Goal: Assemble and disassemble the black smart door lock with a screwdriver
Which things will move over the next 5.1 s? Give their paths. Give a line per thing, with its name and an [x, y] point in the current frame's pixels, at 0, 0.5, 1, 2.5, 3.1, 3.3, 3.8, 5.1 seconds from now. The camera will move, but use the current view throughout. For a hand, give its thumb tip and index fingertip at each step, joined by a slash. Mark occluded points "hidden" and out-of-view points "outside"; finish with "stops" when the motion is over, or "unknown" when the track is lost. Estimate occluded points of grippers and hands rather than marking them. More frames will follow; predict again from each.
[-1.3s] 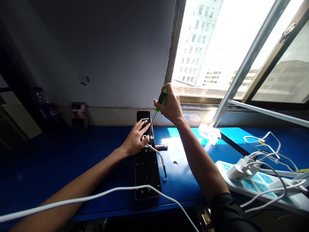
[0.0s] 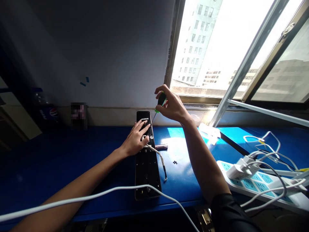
green and black screwdriver: [158, 107] [158, 106] [158, 106] [158, 106] [157, 104] [158, 104] [157, 104] [165, 102]
left hand: [149, 136]/[150, 124] [148, 136]/[150, 124] [149, 136]/[150, 124] [148, 135]/[150, 127] [148, 135]/[150, 126] [149, 135]/[151, 126] [149, 135]/[150, 126] [159, 133]/[157, 127]
right hand: [158, 107]/[155, 96] [157, 107]/[152, 95] [155, 105]/[153, 96] [156, 107]/[152, 90] [158, 106]/[153, 89] [156, 105]/[152, 89] [157, 105]/[152, 90] [165, 102]/[160, 86]

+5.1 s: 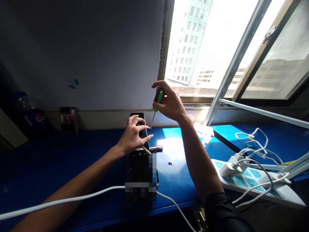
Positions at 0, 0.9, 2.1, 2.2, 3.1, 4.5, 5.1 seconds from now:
green and black screwdriver: [157, 104] [175, 115] [182, 131] [182, 131] [160, 126] [155, 157] [155, 154]
long black perforated back plate: [140, 155] [140, 155] [140, 155] [140, 155] [140, 155] [138, 147] [138, 139]
small black screw: [150, 131] [163, 146] [169, 160] [169, 160] hidden hidden hidden
left hand: [153, 136]/[151, 130] [162, 149]/[161, 150] [164, 160]/[168, 162] [164, 160]/[168, 163] [137, 129]/[139, 128] [140, 125]/[138, 125] [140, 120]/[139, 120]
right hand: [156, 105]/[151, 89] [170, 115]/[168, 105] [177, 131]/[175, 122] [176, 131]/[173, 122] [159, 127]/[160, 121] [146, 151]/[147, 152] [151, 133]/[146, 127]

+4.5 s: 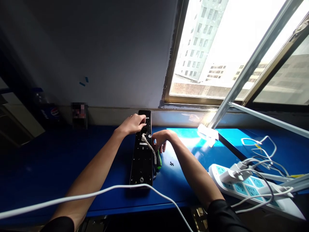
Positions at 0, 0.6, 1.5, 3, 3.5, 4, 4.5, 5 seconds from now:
long black perforated back plate: [143, 147] [144, 142] [166, 134] [190, 129] [184, 145] [185, 153] stops
white wrapped connector cable: [152, 149] [152, 149] [181, 133] [158, 133] [160, 138] [162, 142] [164, 142] [164, 144]
left hand: [145, 125]/[143, 125] [146, 121]/[145, 122] [166, 120]/[161, 124] [157, 118]/[152, 120] [165, 128]/[161, 132] [167, 130]/[163, 134] stops
right hand: [150, 150]/[151, 150] [156, 135]/[151, 128] [167, 111]/[164, 114] [185, 107]/[184, 111] [175, 127]/[174, 127] [176, 133]/[177, 133] [175, 135]/[178, 136] [170, 131]/[171, 131]

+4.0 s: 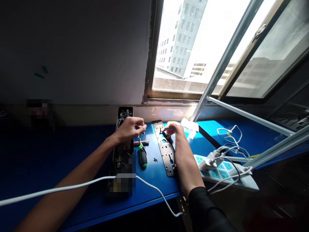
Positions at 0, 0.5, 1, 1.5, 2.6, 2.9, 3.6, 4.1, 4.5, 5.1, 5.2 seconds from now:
long black perforated back plate: [166, 148] [164, 150] [164, 150] [165, 149] [156, 146] stops
white wrapped connector cable: [141, 140] [144, 140] [145, 142] [145, 143] [139, 134] [145, 132] [138, 126] [134, 131] [151, 126] [154, 120] [155, 119]
left hand: [148, 127]/[144, 131] [147, 127]/[143, 131] [147, 128]/[142, 132] [147, 128]/[143, 133] [135, 126]/[135, 127] [139, 120]/[139, 120] [127, 128]/[128, 117] [127, 128]/[127, 111] [134, 116]/[137, 114] [134, 118]/[137, 118] [136, 119]/[138, 120]
right hand: [160, 129]/[161, 129] [160, 131]/[162, 132] [154, 127]/[156, 127] [154, 127]/[156, 126] [134, 129]/[134, 127] [132, 120]/[130, 119] [126, 119]/[128, 116] [129, 117]/[128, 120] [128, 120]/[135, 122] [132, 125]/[135, 125] [134, 127]/[137, 127]

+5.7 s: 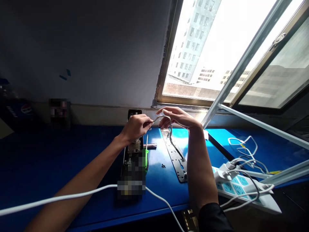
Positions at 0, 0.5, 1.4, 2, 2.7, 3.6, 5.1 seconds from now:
white wrapped connector cable: [170, 129] [177, 144] [172, 153] [172, 150] [175, 152] stops
small square metal cover plate: [134, 146] [134, 146] [134, 146] [134, 146] [134, 146] [133, 145] [164, 151]
left hand: [152, 124]/[153, 124] [155, 136]/[158, 131] [156, 139]/[158, 137] [156, 139]/[158, 136] [137, 134]/[139, 135] [128, 134]/[132, 134] [155, 146]/[151, 147]
right hand: [163, 112]/[156, 115] [161, 135]/[162, 133] [160, 142]/[161, 141] [161, 144]/[163, 143] [155, 134]/[152, 130] [136, 142]/[133, 139] [160, 147]/[161, 143]

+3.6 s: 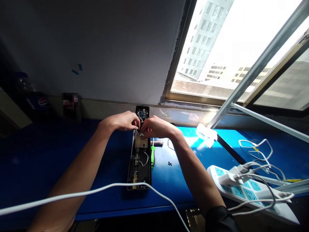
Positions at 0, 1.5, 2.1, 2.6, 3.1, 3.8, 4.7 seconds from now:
green and black screwdriver: [153, 152] [153, 152] [153, 152] [153, 152] [153, 152] [153, 152] [162, 146]
small square metal cover plate: [141, 140] [171, 149] stops
left hand: [136, 129]/[139, 130] [163, 142]/[158, 144] [145, 129]/[149, 131] [137, 133]/[139, 135] [151, 133]/[155, 135] [161, 144]/[164, 147] [136, 134]/[136, 126]
right hand: [143, 138]/[141, 135] [167, 145]/[167, 140] [154, 137]/[151, 135] [144, 138]/[141, 138] [164, 139]/[161, 138] [168, 148]/[170, 146] [158, 143]/[159, 140]

